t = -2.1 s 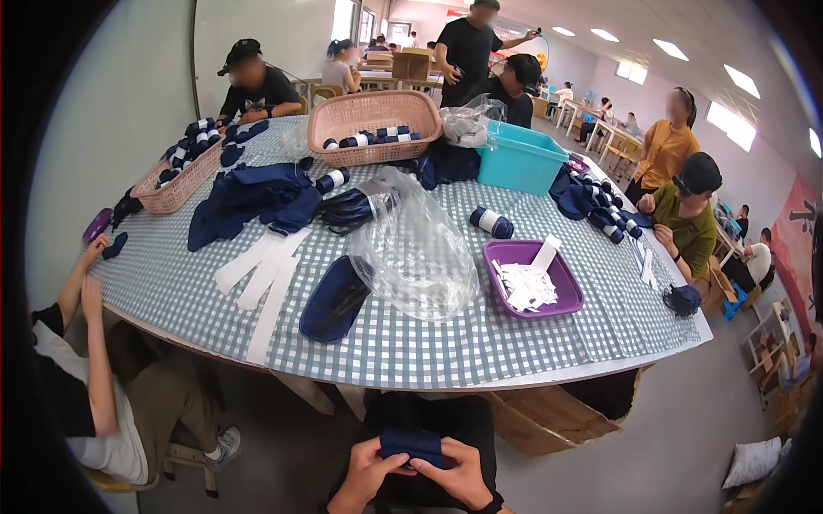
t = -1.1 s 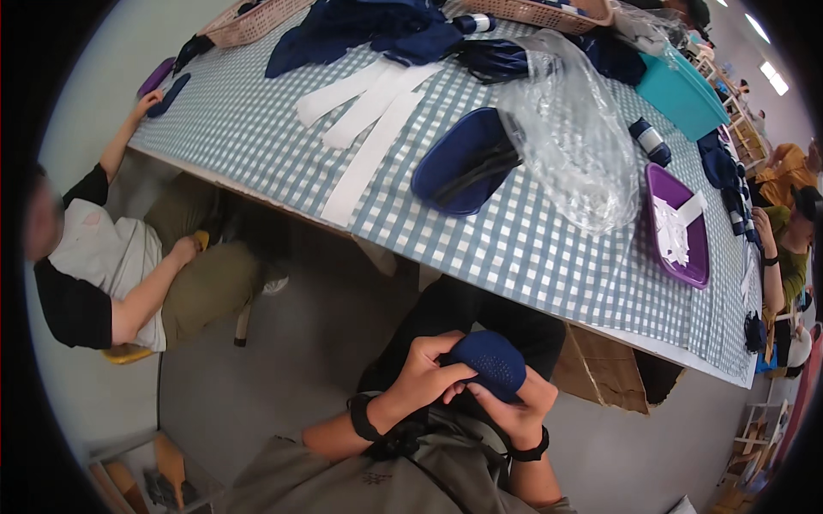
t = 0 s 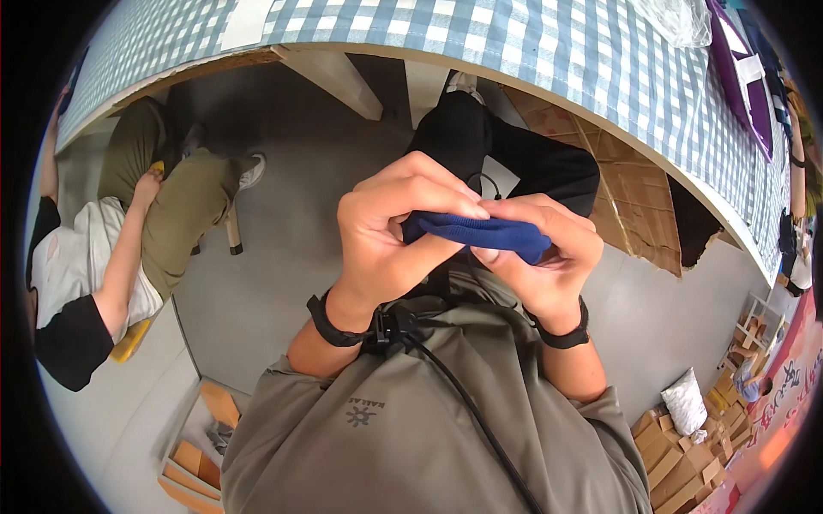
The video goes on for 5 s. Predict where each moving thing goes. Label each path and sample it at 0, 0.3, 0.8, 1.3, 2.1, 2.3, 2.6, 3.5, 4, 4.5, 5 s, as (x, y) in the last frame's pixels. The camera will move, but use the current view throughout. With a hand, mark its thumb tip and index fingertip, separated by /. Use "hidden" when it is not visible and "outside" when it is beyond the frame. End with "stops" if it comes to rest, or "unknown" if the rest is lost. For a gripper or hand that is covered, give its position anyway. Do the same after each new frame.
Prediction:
navy blue socks: (478, 234) (486, 225) (480, 244) (490, 241) (594, 272) (601, 269) (608, 273) (602, 288) (551, 455) outside (655, 105)
navy eye mask with black straps: outside outside outside outside outside outside outside outside outside (473, 4) outside
left hand: (464, 223)/(474, 213) (468, 215)/(482, 208) (458, 224)/(466, 219) (483, 254)/(488, 223) outside outside (427, 64)/(480, 42) outside outside outside outside
right hand: (483, 245)/(488, 203) (494, 230)/(493, 190) (475, 248)/(491, 211) (497, 254)/(503, 219) (592, 298)/(608, 253) (600, 295)/(610, 255) (605, 295)/(622, 254) (594, 321)/(618, 269) (550, 470)/(605, 450) outside (659, 234)/(691, 72)

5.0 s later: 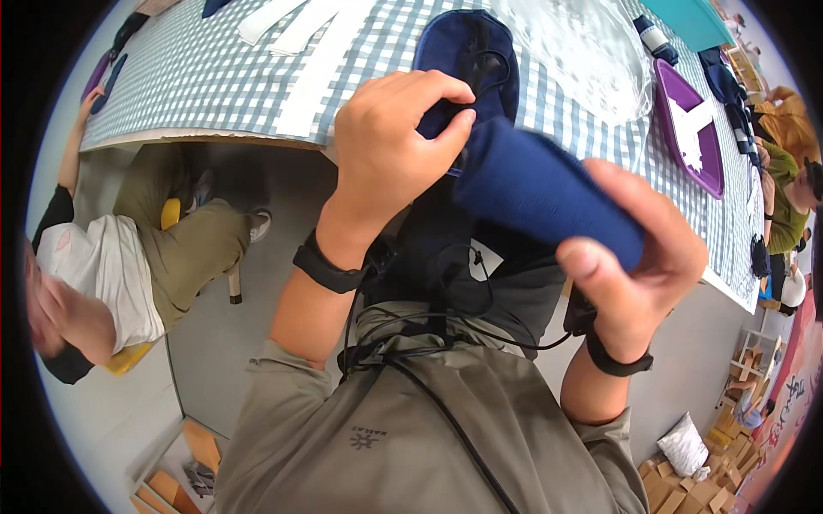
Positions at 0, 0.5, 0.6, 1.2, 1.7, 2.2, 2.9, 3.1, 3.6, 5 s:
navy blue socks: (547, 193) (505, 89) (510, 93) (534, 80) (523, 111) (538, 116) (489, 85) (488, 91) (484, 114) (472, 120)
navy eye mask with black straps: (471, 75) (481, 119) (484, 122) (481, 100) (477, 77) (480, 80) (479, 58) (480, 58) (482, 69) (483, 78)
left hand: (462, 111)/(461, 102) (465, 124)/(462, 110) (466, 133)/(463, 115) (444, 163)/(466, 131) (454, 153)/(462, 138) (444, 142)/(461, 128) (444, 145)/(466, 135) (440, 151)/(466, 143) (438, 147)/(458, 142) (441, 154)/(463, 147)
right hand: (550, 265)/(579, 163) (514, 110)/(526, 68) (516, 114)/(526, 74) (538, 100)/(545, 64) (531, 132)/(536, 95) (549, 143)/(557, 107) (509, 109)/(520, 78) (507, 114)/(514, 83) (504, 132)/(508, 100) (503, 140)/(496, 109)

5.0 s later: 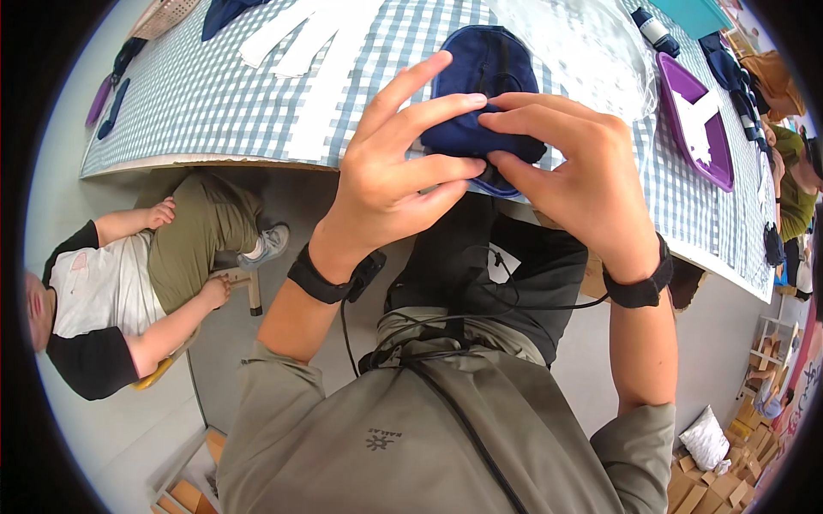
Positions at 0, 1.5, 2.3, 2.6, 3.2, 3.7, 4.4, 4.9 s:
navy blue socks: (478, 134) (491, 114) (486, 98) (480, 96) hidden hidden hidden hidden
navy eye mask with black straps: (486, 87) (497, 85) (491, 73) (482, 77) (459, 94) (503, 90) (466, 220) (480, 270)
left hand: (450, 168)/(471, 162) (463, 112)/(486, 99) (474, 122)/(481, 59) (478, 115)/(472, 44) (467, 109)/(460, 53) (485, 169)/(487, 157) (444, 241)/(467, 247) (465, 271)/(478, 280)
right hand: (510, 151)/(501, 121) (508, 115)/(516, 122) (521, 97)/(514, 85) (509, 112)/(507, 88) (483, 106)/(484, 77) (512, 112)/(524, 95) (482, 265)/(489, 248) (491, 297)/(493, 285)

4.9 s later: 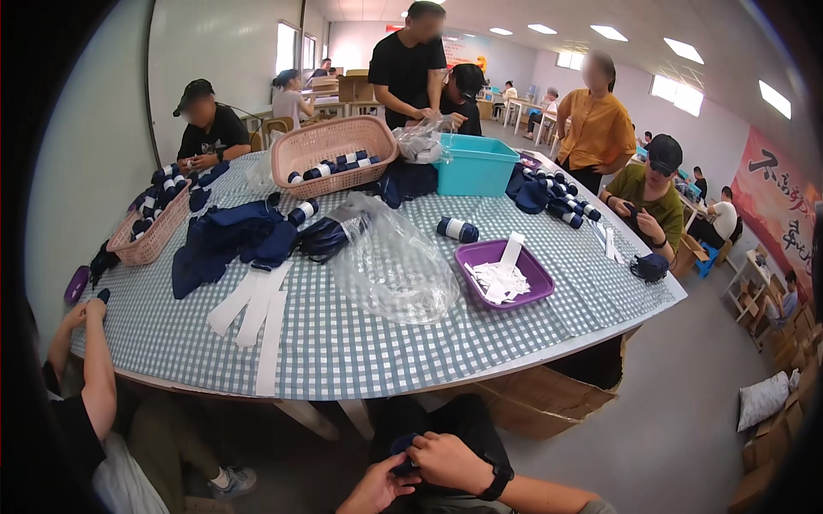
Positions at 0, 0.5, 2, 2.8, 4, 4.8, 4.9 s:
navy eye mask with black straps: (406, 452) (405, 460) (397, 460) (402, 466) (401, 471) (401, 461) (399, 462)
left hand: (398, 458)/(411, 462) (395, 476)/(405, 473) (389, 462)/(393, 451) (393, 464)/(397, 445) (382, 471)/(392, 461) (394, 463)/(398, 453) (389, 463)/(394, 455)
right hand: (421, 466)/(418, 457) (414, 484)/(412, 475) (408, 461)/(398, 447) (410, 464)/(406, 450) (408, 473)/(402, 457) (411, 462)/(404, 450) (404, 466)/(399, 452)

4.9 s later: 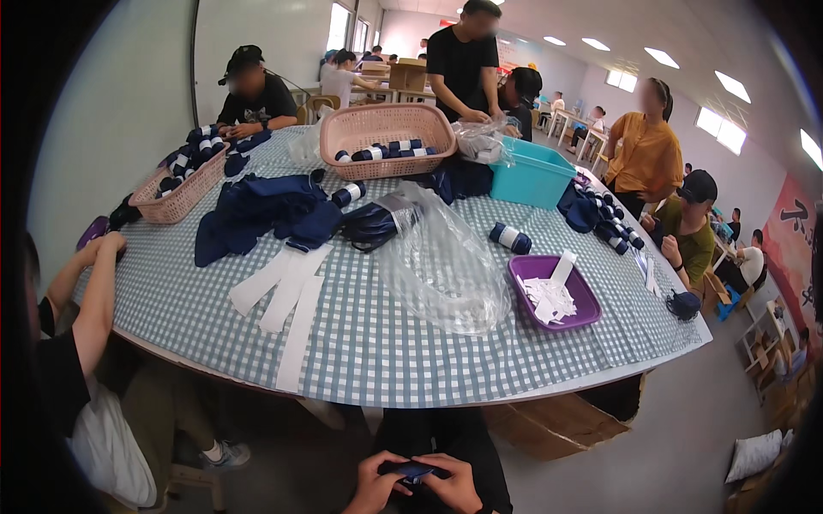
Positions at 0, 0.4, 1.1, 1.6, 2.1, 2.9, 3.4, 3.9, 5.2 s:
navy eye mask with black straps: (414, 472) (412, 476) (408, 473) (409, 480) (408, 485) (446, 495) (438, 479) (442, 475) (443, 471)
left hand: (402, 471)/(409, 463) (395, 473)/(405, 470) (401, 474)/(404, 465) (398, 475)/(403, 473) (409, 486)/(407, 476) (434, 489)/(432, 486) (433, 484)/(433, 473) (439, 484)/(439, 470) (445, 478)/(442, 469)
right hand: (420, 477)/(417, 461) (409, 484)/(412, 468) (415, 475)/(411, 465) (408, 486)/(410, 467) (418, 487)/(410, 475) (451, 504)/(449, 486) (443, 487)/(440, 474) (450, 477)/(446, 467) (452, 470)/(446, 465)

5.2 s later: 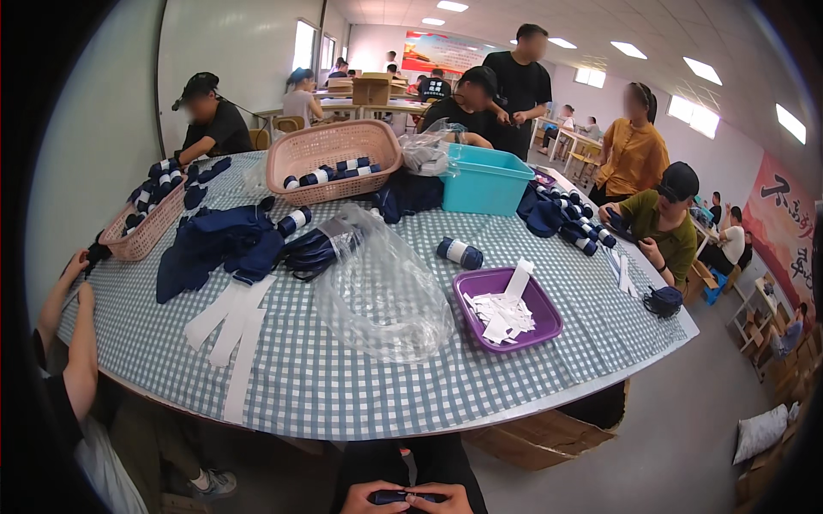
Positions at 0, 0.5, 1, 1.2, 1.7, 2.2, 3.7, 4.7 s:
navy eye mask with black straps: (404, 497) (408, 495) (408, 498) (409, 498) (409, 495) (411, 496) (410, 495) (361, 475)
left hand: (406, 504)/(404, 494) (407, 501)/(408, 492) (407, 505)/(410, 493) (408, 504)/(411, 493) (409, 501)/(411, 491) (410, 504)/(412, 492) (410, 502)/(412, 491) (371, 480)/(370, 466)
right hand: (412, 497)/(407, 491) (415, 495)/(411, 490) (414, 500)/(413, 494) (415, 499)/(414, 493) (416, 498)/(416, 492) (417, 498)/(416, 493) (416, 496)/(415, 483) (432, 502)/(427, 504)

